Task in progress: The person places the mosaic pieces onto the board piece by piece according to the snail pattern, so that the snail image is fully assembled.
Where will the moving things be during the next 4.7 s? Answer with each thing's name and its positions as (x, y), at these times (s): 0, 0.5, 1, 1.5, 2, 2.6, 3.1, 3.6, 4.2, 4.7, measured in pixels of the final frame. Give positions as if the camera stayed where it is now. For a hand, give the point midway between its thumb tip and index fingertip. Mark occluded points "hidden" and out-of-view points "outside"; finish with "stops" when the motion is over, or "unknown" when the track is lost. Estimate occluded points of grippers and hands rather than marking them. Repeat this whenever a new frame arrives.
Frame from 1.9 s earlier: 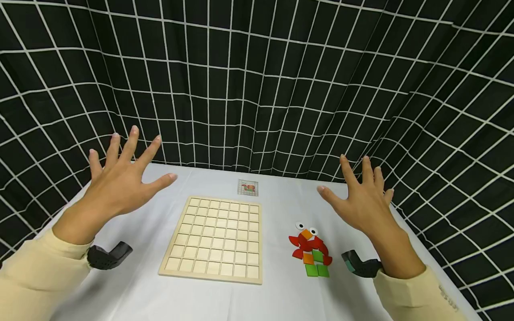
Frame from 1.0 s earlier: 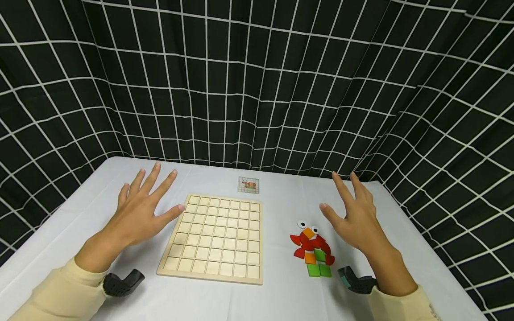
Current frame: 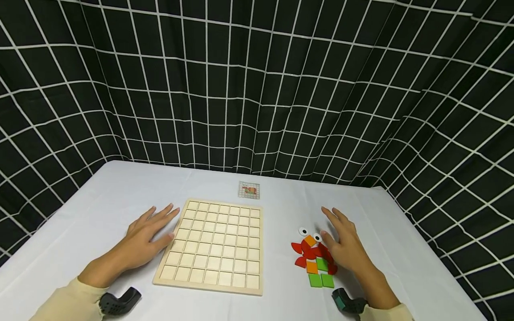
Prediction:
red quarter-circle tile: (320, 248) (320, 248) (320, 248) (322, 245) (325, 243) (327, 240) (327, 229) (298, 216) (261, 214) (248, 219)
left hand: (182, 221) (184, 234) stops
right hand: (327, 221) (324, 231) (324, 244) (325, 244) (330, 243) (327, 241) (328, 228) (298, 217) (262, 212) (248, 218)

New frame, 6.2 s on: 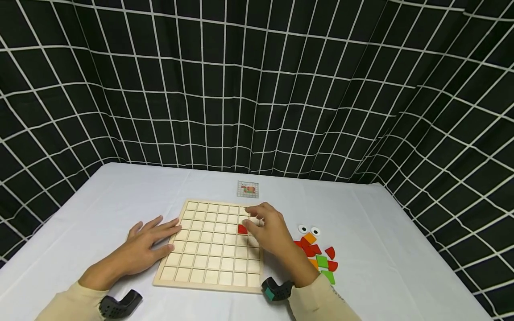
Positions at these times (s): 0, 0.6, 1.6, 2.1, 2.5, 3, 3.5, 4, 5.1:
right hand: (250, 217) (294, 214) (339, 247) (336, 262) (338, 263) (337, 263) (336, 257) (331, 259) (340, 261)

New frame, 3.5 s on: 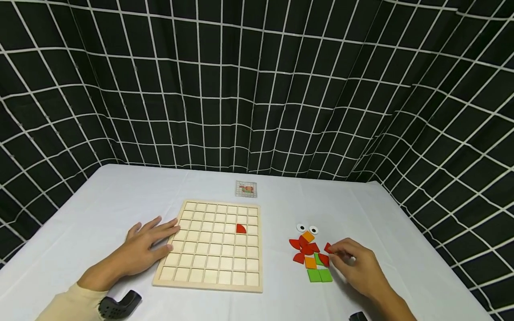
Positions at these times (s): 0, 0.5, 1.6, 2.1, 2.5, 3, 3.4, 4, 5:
red quarter-circle tile: (324, 260) (325, 255) (334, 258) (336, 253) (321, 247) (286, 239) (263, 235) (244, 235) (241, 238)
right hand: (334, 255) (329, 257) (338, 259) (338, 256) (322, 249) (288, 242) (266, 239) (247, 238) (246, 240)

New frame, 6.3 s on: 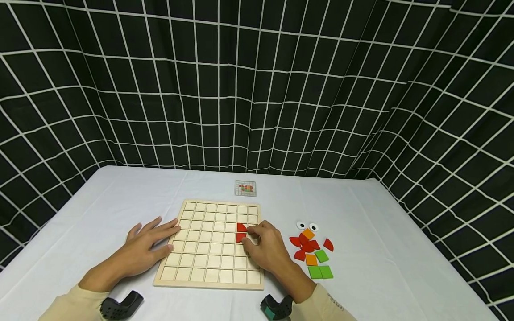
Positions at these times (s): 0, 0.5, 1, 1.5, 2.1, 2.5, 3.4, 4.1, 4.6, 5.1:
orange square tile: (308, 234) (308, 234) (308, 234) (308, 234) (308, 233) (310, 233) (311, 233) (301, 219) (282, 213) (254, 211)
right hand: (250, 235) (256, 229) (295, 215) (320, 223) (315, 234) (316, 233) (317, 234) (307, 220) (286, 215) (258, 212)

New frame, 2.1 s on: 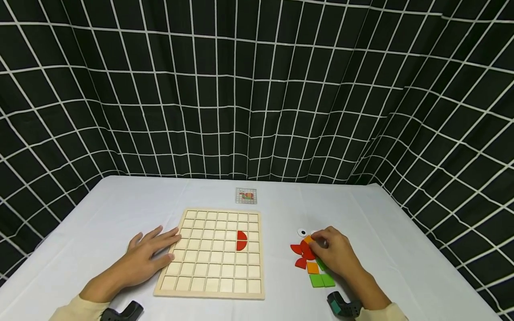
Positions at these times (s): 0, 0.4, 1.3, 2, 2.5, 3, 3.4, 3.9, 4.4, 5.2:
orange square tile: (308, 240) (311, 239) (312, 239) (301, 225) (281, 219) (253, 218) (236, 220) (233, 227) (231, 232) (231, 236)
right hand: (316, 241) (317, 239) (318, 241) (307, 226) (286, 221) (257, 219) (240, 221) (237, 227) (235, 232) (236, 228)

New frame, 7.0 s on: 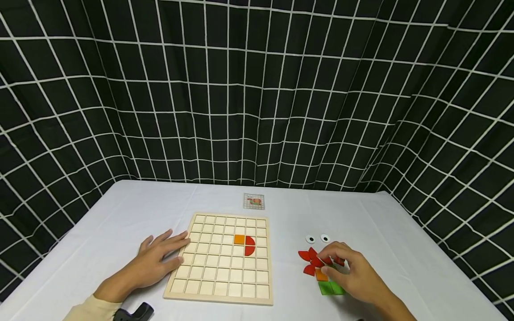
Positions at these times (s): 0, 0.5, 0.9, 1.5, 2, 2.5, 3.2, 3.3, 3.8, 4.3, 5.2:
orange square tile: (320, 276) (320, 270) (321, 267) (315, 257) (284, 239) (253, 235) (237, 248) stops
right hand: (325, 264) (323, 269) (325, 268) (318, 258) (288, 243) (255, 237) (239, 248) (239, 248) (240, 249) (245, 240) (307, 229)

